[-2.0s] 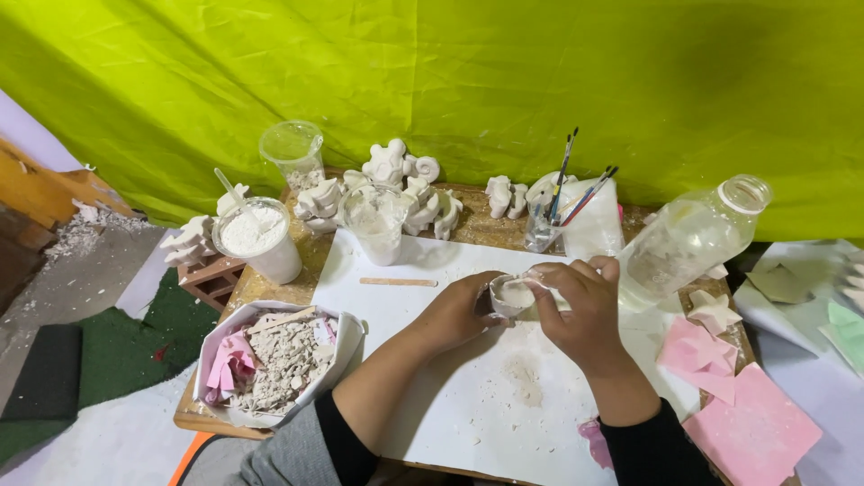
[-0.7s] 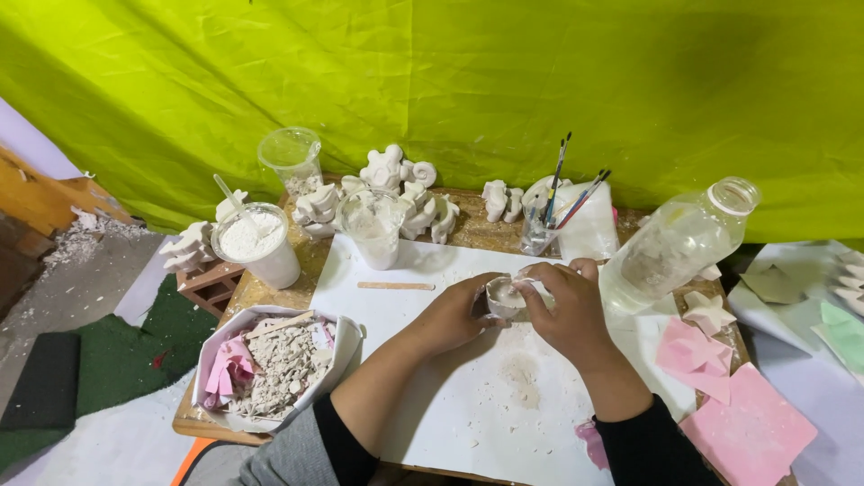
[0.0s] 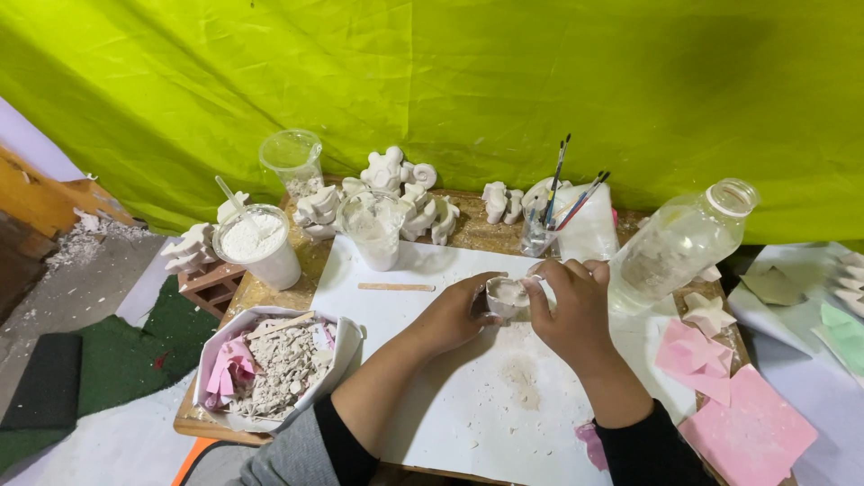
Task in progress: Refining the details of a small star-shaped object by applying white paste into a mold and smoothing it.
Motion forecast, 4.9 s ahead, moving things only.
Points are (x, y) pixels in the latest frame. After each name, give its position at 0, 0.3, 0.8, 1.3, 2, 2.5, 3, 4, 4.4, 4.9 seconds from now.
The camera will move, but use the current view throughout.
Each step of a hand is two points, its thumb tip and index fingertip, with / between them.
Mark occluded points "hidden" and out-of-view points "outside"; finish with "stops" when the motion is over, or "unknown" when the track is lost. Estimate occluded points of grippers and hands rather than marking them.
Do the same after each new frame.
clear plastic cup with powder residue: (374, 231) (374, 231) (374, 231) (372, 229) (397, 226) (473, 270) (472, 268) (479, 280) (467, 286) (463, 276)
clear plastic scooping spoon: hidden hidden hidden hidden hidden (481, 289) (484, 290) (491, 290) (487, 311) (476, 294)
left hand: (501, 325)/(500, 280) (498, 326)/(498, 272) (429, 259)/(412, 251) (405, 236)/(333, 227) (418, 245)/(364, 211) (481, 282)/(460, 247) (472, 278)/(443, 237) (477, 278)/(456, 246) (462, 274)/(436, 250) (468, 284)/(431, 241)
right hand: (522, 279)/(531, 280) (514, 281)/(524, 284) (516, 284)/(524, 283) (513, 287)/(523, 287) (517, 288)/(539, 255) (472, 339)/(471, 312) (501, 321)/(500, 308) (517, 302)/(506, 302) (510, 336)/(490, 328) (498, 315)/(486, 307)

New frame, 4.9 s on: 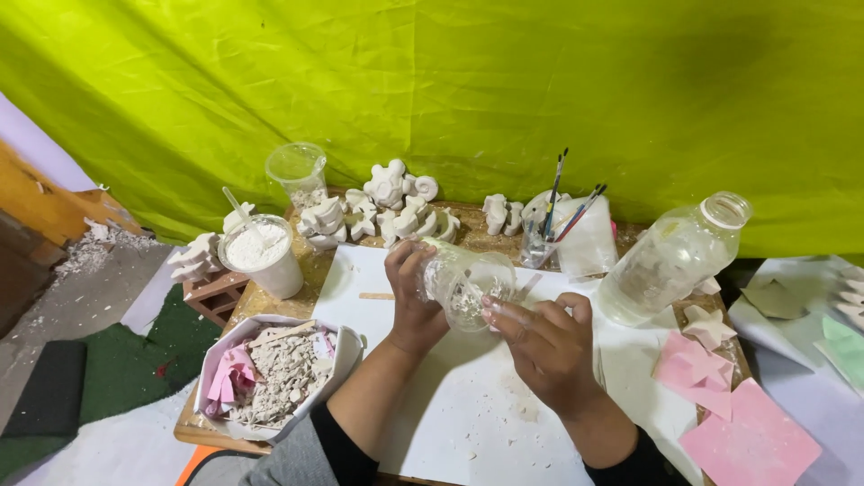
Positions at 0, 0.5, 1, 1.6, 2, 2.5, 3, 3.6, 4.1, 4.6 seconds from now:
clear plastic cup with powder residue: (466, 283) (472, 283) (477, 274) (485, 274) (474, 263) (453, 249) (456, 250) (458, 261) (483, 296) (485, 297)
clear plastic scooping spoon: (478, 301) (479, 302) (486, 292) (515, 277) (542, 272) (548, 284) (535, 297) (547, 303) (496, 316) (502, 317)
left hand: (471, 292)/(434, 249) (465, 293)/(438, 248) (448, 279)/(448, 238) (475, 287)/(452, 244) (456, 284)/(443, 235) (440, 277)/(421, 230) (444, 281)/(425, 232) (455, 267)/(423, 231) (472, 287)/(458, 246) (468, 286)/(453, 249)
right hand: (499, 323)/(487, 314) (503, 321)/(488, 313) (512, 303)/(498, 293) (582, 271)/(570, 262) (618, 263)/(608, 254) (601, 268)/(592, 261) (555, 303)/(547, 300) (593, 312)/(591, 312) (503, 336)/(503, 334) (507, 338)/(502, 332)

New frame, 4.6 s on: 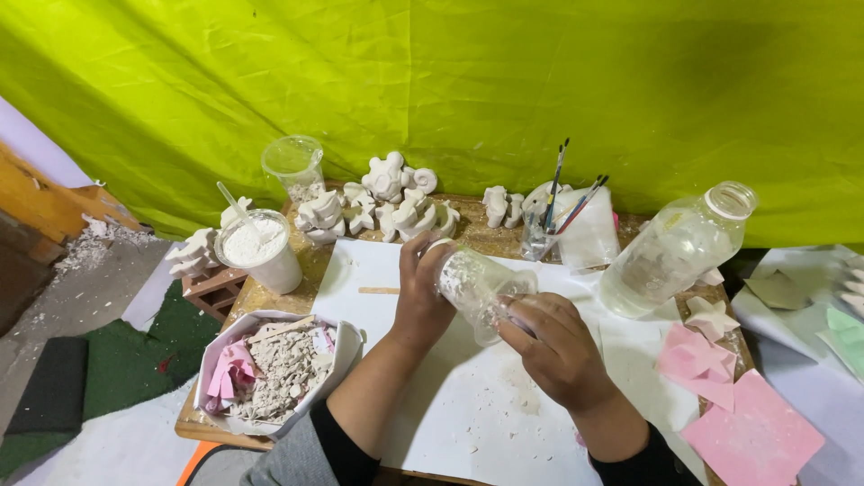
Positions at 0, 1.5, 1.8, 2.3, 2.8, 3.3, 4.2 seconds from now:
clear plastic cup with powder residue: (483, 292) (447, 245) (448, 246) (455, 256) (483, 285) (487, 285) (435, 234)
clear plastic scooping spoon: (499, 312) (553, 263) (542, 280) (549, 300) (493, 310) (500, 295) (553, 271)
left hand: (466, 281)/(450, 244) (424, 273)/(406, 225) (424, 273)/(405, 225) (437, 274)/(415, 223) (470, 282)/(451, 244) (437, 275)/(456, 230) (433, 273)/(400, 226)
right hand: (506, 332)/(500, 326) (623, 254)/(620, 251) (582, 271)/(588, 266) (588, 321)/(596, 320) (506, 334)/(493, 326) (516, 297)/(510, 297) (613, 264)/(612, 263)

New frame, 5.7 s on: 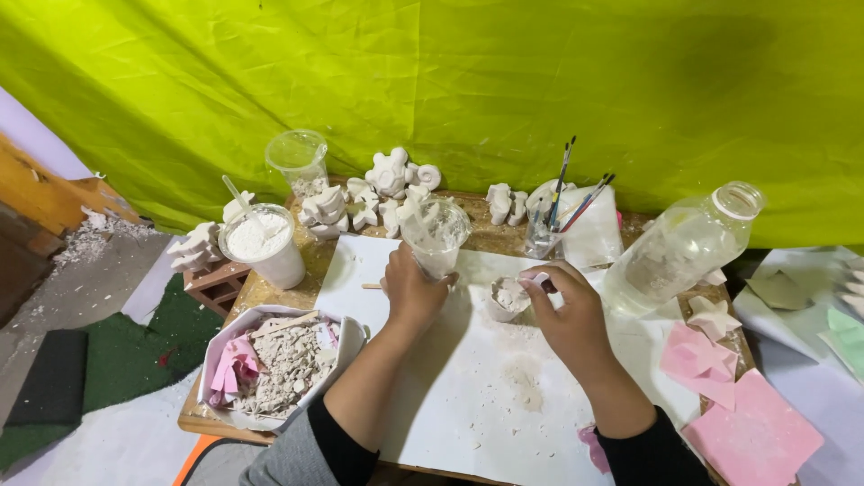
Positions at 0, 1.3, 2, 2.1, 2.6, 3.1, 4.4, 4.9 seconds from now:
clear plastic cup with powder residue: (436, 238) (448, 242) (451, 246) (452, 246) (456, 248) (460, 248) (473, 284) (465, 287)
clear plastic scooping spoon: (424, 229) (442, 229) (441, 227) (441, 227) (446, 232) (449, 235) (481, 306) (475, 315)
small translucent stirrer: (532, 282) (525, 287) (517, 287) (518, 286) (518, 293) (513, 289) hidden hidden
left hand: (452, 279)/(419, 246) (459, 279)/(426, 238) (463, 280)/(429, 239) (463, 281)/(429, 239) (464, 282)/(434, 240) (464, 276)/(436, 229) (468, 274)/(443, 234) (472, 277)/(438, 234)
right hand: (521, 282)/(519, 275) (518, 286)/(510, 281) (509, 287)/(501, 284) (510, 286)/(501, 284) (505, 293)/(496, 288) (505, 289)/(498, 281) (496, 332)/(487, 320) (495, 342)/(484, 334)

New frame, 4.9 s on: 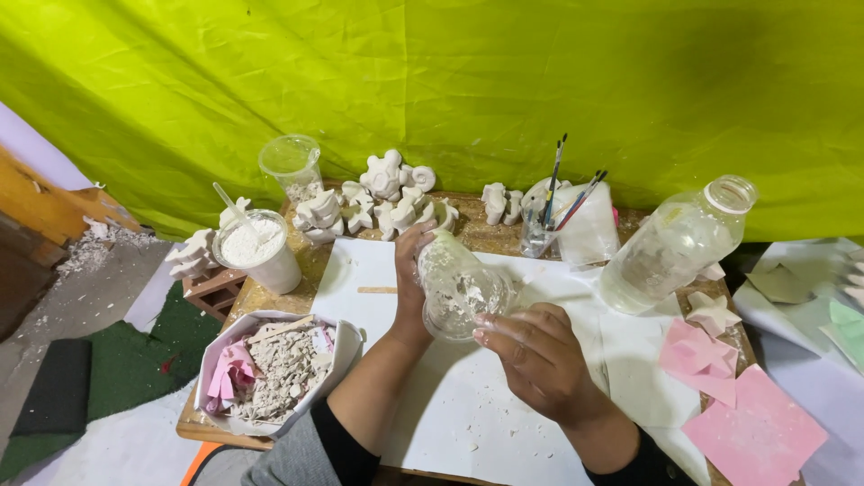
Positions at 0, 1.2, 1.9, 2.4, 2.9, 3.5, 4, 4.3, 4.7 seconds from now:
clear plastic cup with powder residue: (462, 288) (471, 271) (460, 257) (432, 232) (434, 235) (442, 234) (444, 242) stops
clear plastic scooping spoon: (471, 316) (481, 299) (517, 260) (525, 277) (516, 290) (443, 237) (435, 232) stops
small translucent stirrer: hidden (531, 275) hidden hidden hidden (542, 278) (517, 288) stops
wooden popsicle stick: (378, 289) (378, 289) (378, 289) (378, 289) (378, 289) (378, 289) (378, 289) (378, 289) (366, 308)
left hand: (468, 277)/(433, 235) (443, 265)/(432, 232) (427, 272)/(419, 223) (418, 271)/(393, 221) (418, 273)/(397, 223) (442, 279)/(423, 234) (451, 286)/(432, 256) (447, 292)/(417, 275) (458, 301)/(438, 304)
right hand: (491, 343)/(479, 334) (494, 315)/(486, 303) (590, 257)/(583, 250) (553, 270)/(551, 267) (546, 294)/(537, 296) (528, 279)/(545, 253) (514, 285)/(505, 282) (510, 286)/(501, 285) (509, 289)/(498, 289)

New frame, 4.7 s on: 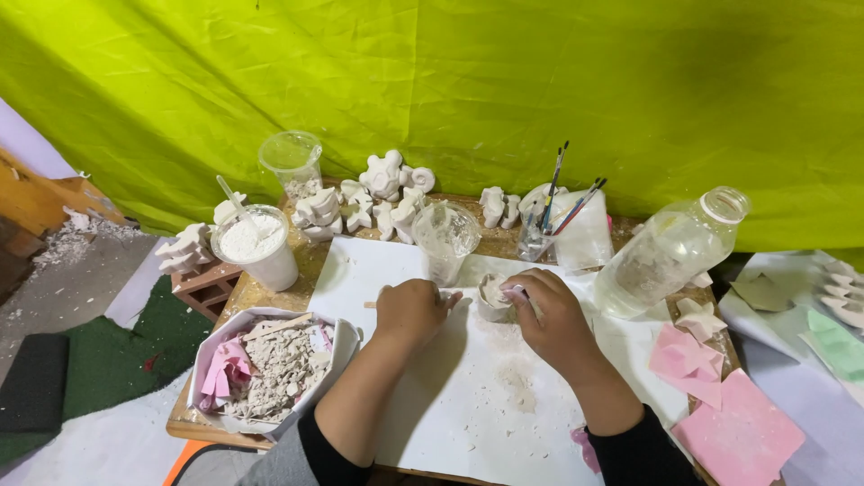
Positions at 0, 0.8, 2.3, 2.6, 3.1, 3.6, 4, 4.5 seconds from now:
clear plastic cup with powder residue: (444, 242) (444, 242) (444, 242) (444, 242) (444, 242) (444, 242) (441, 237) (481, 270)
clear plastic scooping spoon: (433, 232) (433, 232) (433, 232) (433, 232) (433, 232) (433, 232) (429, 229) (487, 289)
small translucent stirrer: (513, 292) (517, 286) (521, 287) (514, 291) (516, 290) (532, 280) stops
wooden popsicle stick: (371, 304) (390, 317) stops
left hand: (456, 300)/(435, 303) (490, 322)/(481, 285) (492, 328)/(483, 294) (491, 328)/(483, 294) (490, 329)/(484, 294) (441, 287)/(418, 284) (463, 278)/(418, 235) (471, 282)/(446, 245)
right hand: (509, 289)/(499, 289) (515, 280)/(503, 279) (520, 282)/(507, 281) (509, 287)/(498, 287) (509, 285)/(499, 286) (521, 278)/(519, 257) (524, 273)/(533, 242) (481, 333)/(507, 290)

